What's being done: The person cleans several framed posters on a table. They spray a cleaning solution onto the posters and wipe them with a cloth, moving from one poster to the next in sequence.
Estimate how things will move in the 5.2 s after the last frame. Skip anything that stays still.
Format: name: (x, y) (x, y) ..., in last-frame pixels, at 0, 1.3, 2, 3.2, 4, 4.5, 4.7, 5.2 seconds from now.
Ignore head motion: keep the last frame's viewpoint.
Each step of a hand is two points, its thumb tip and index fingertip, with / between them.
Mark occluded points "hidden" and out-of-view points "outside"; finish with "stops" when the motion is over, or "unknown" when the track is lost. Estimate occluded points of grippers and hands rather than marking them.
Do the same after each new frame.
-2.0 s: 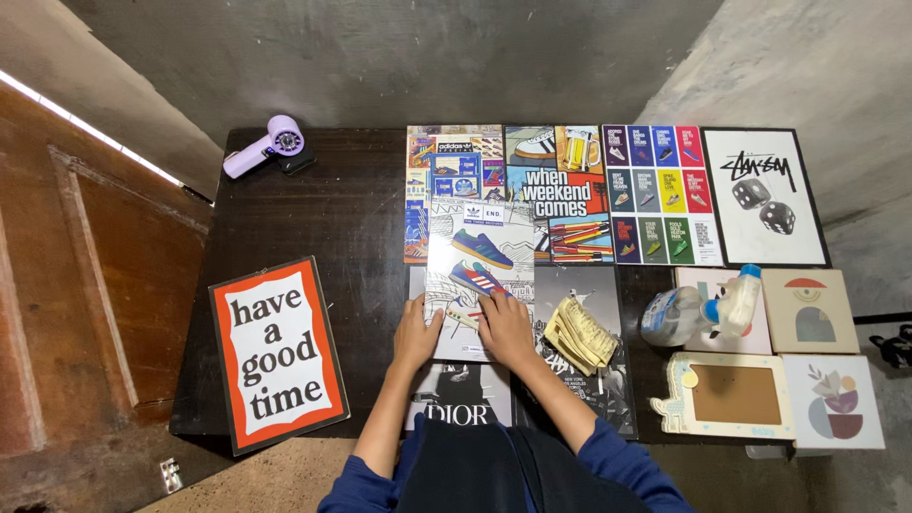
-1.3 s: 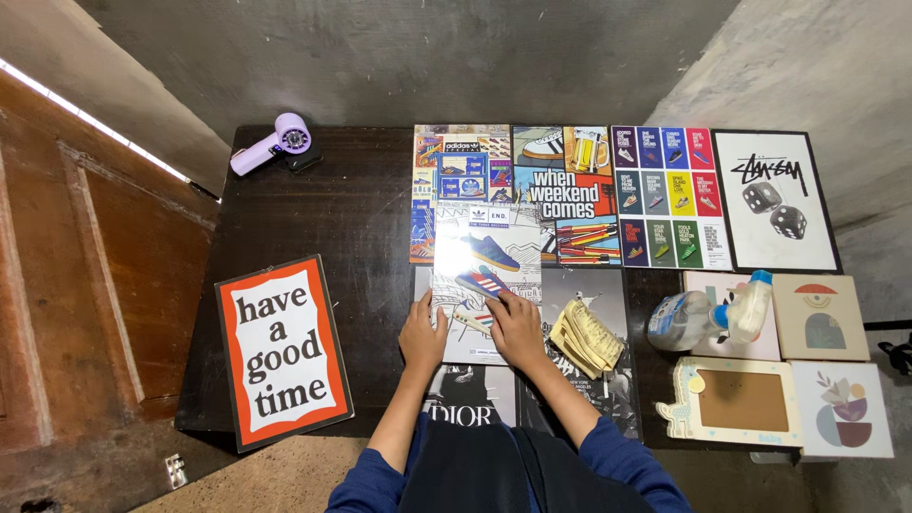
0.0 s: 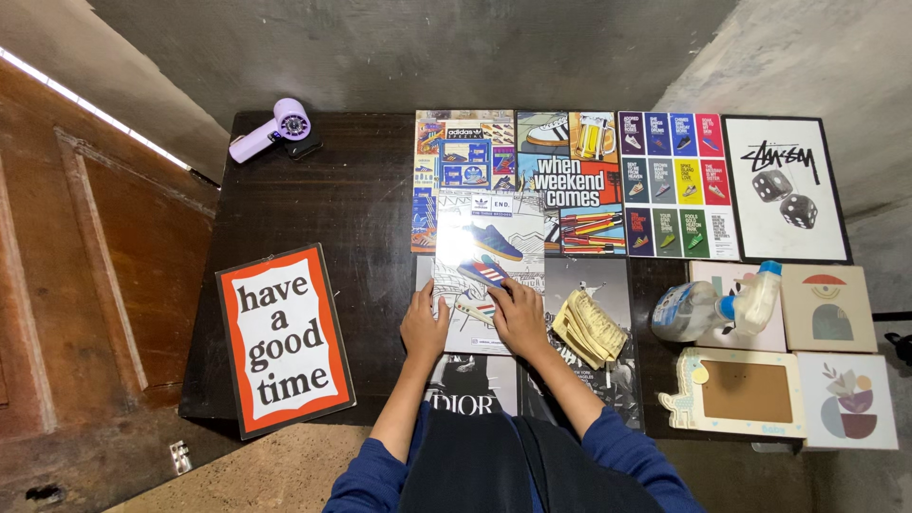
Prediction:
clear spray bottle with blue nozzle: (708, 308) (642, 309) (554, 348) (503, 328) (542, 366) (549, 380) (512, 397) (521, 395)
right hand: (497, 309)/(492, 289) (670, 279)/(694, 239) (552, 287)/(553, 281) (476, 270)/(482, 263) (501, 308)/(506, 290) (506, 336)/(509, 322) (466, 360)/(470, 336) (476, 357)/(469, 331)

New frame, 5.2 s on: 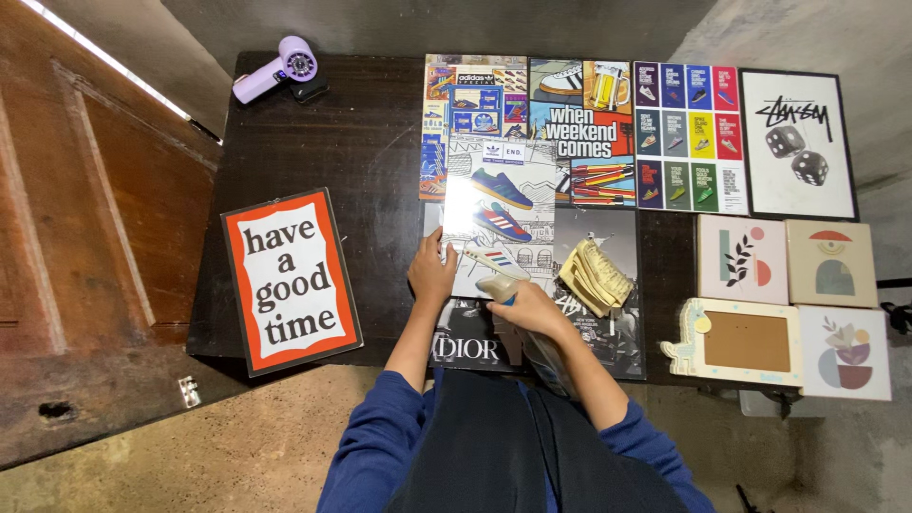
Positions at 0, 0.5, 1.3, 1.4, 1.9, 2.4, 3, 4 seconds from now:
clear spray bottle with blue nozzle: (534, 342) (571, 320) (561, 282) (561, 261) (533, 248) (672, 246) (695, 227) (696, 231)
yellow cloth: (596, 276) (596, 276) (596, 276) (596, 276) (596, 276) (596, 276) (596, 276) (587, 246)
right hand: (491, 305)/(483, 280) (539, 271)/(546, 254) (536, 227)/(543, 216) (535, 207)/(543, 191) (494, 207)/(494, 187) (682, 214)/(689, 199) (685, 204)/(738, 191) (576, 286)/(591, 251)

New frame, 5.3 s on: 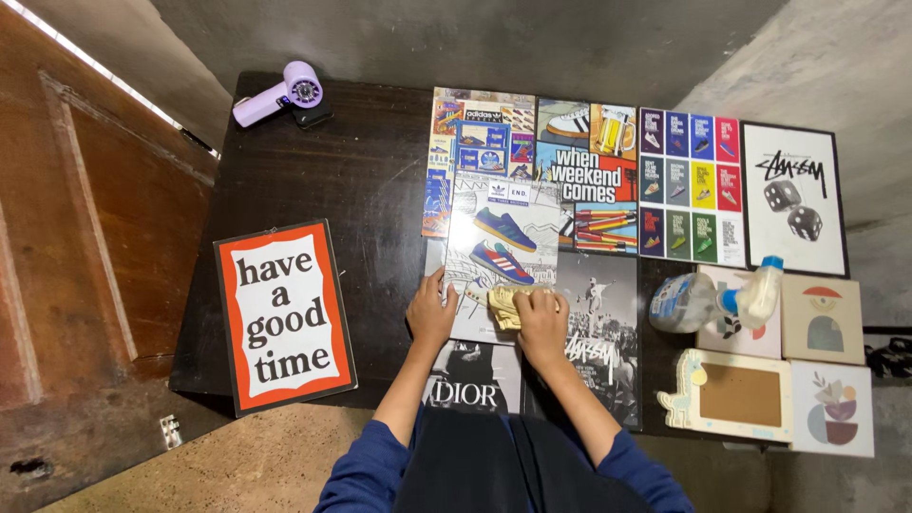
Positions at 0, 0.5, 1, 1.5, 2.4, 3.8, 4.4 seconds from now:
yellow cloth: (507, 305) (515, 189) (505, 268) (515, 351) (497, 196) (506, 315) (461, 183)
left hand: (452, 287)/(443, 268) (461, 284)/(441, 266) (466, 278)/(443, 270) (453, 272)/(442, 280) stops
right hand: (528, 320)/(518, 300) (535, 203)/(527, 179) (520, 279)/(510, 258) (529, 362)/(520, 350) (513, 213)/(508, 191) (525, 331)/(512, 301) (480, 197)/(476, 173)

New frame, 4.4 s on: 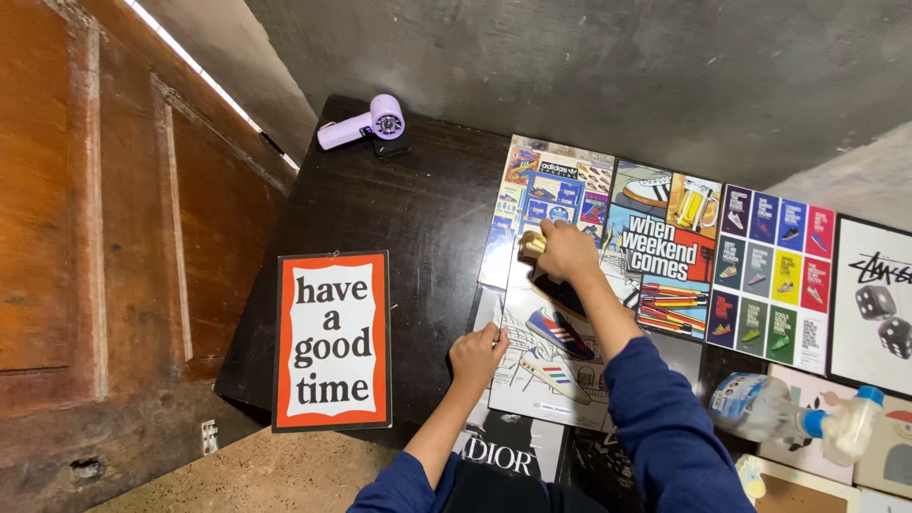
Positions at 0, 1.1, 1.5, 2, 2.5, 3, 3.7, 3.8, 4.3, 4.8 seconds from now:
yellow cloth: (534, 245) (549, 411) (542, 341) (538, 240) (540, 290) (546, 413) (581, 266) (584, 250) (573, 288) (563, 420)
left hand: (504, 328)/(493, 338) (508, 330)/(495, 340) (507, 329)/(496, 323) stops
right hand: (547, 257)/(547, 231) (563, 435)/(560, 395) (553, 364)/(556, 330) (546, 257)/(553, 225) (551, 307)/(554, 277) (557, 438)/(558, 399) (588, 285)/(592, 258) (591, 267)/(594, 239) (583, 303)/(586, 276) (572, 443)/(572, 403)

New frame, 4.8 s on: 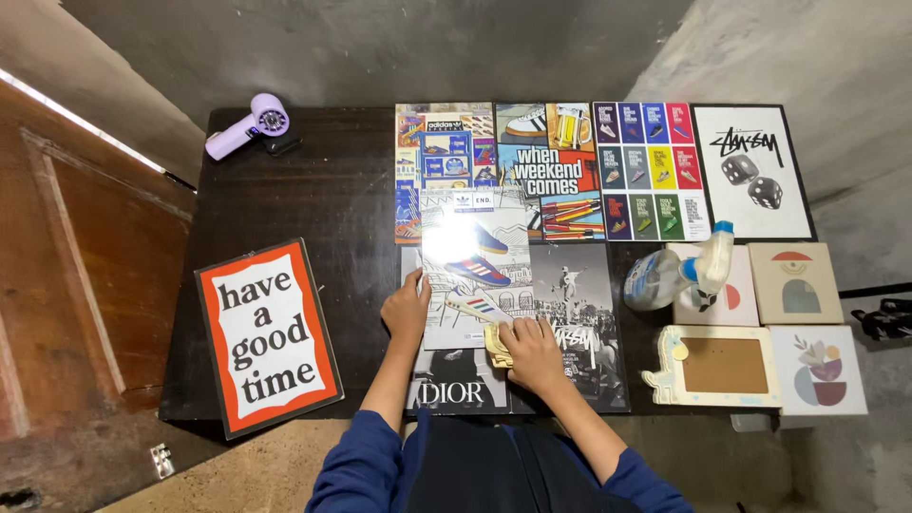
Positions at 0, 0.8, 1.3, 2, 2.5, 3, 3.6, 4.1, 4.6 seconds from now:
yellow cloth: (500, 343) (489, 221) (482, 193) (484, 330) (480, 267) (474, 188) (477, 267) (479, 328) (472, 250)
left hand: (428, 279)/(420, 272) (428, 276)/(422, 270) (427, 276)/(420, 267) (426, 279)/(417, 268) (446, 283)/(417, 263) stops
right hand: (514, 363)/(503, 325) (501, 229)/(496, 210) (494, 202)/(492, 179) (501, 347)/(492, 317) (491, 279)/(488, 253) (479, 202)/(486, 175) (488, 279)/(481, 252) (496, 344)/(482, 307) (488, 261)/(476, 237)

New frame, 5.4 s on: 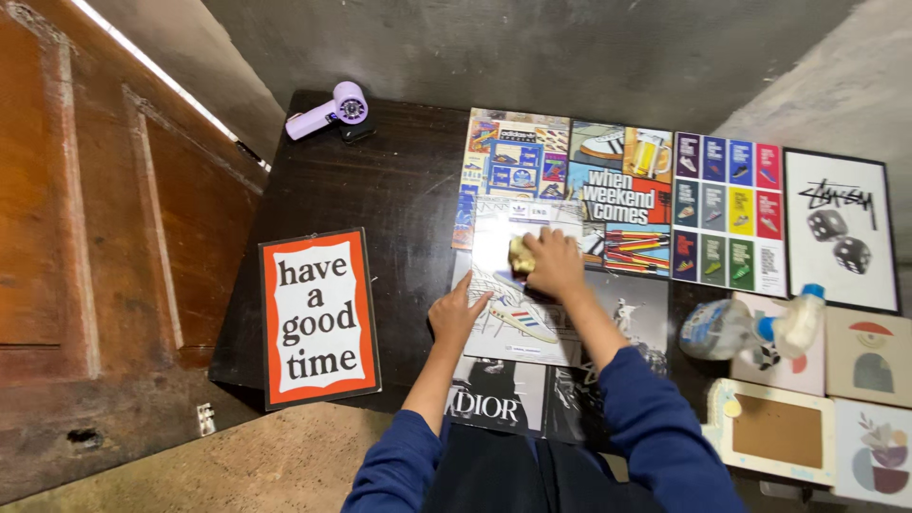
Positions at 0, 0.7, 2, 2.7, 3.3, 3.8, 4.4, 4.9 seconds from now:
yellow cloth: (522, 254) (505, 366) (492, 245) (500, 357) (486, 256) (476, 213) (482, 307) (479, 326)
left hand: (491, 294)/(468, 273) (471, 291)/(469, 279) (474, 287)/(468, 269) (468, 291)/(462, 281) (470, 289)/(466, 269) (469, 292)/(464, 272) (461, 291)/(452, 278) (454, 288)/(442, 266)
right hand: (535, 270)/(527, 244) (522, 381)/(506, 347) (503, 258)/(497, 232) (518, 374)/(505, 340) (500, 273)/(492, 247) (489, 230)/(484, 203) (495, 320)/(488, 292) (493, 339)/(485, 307)

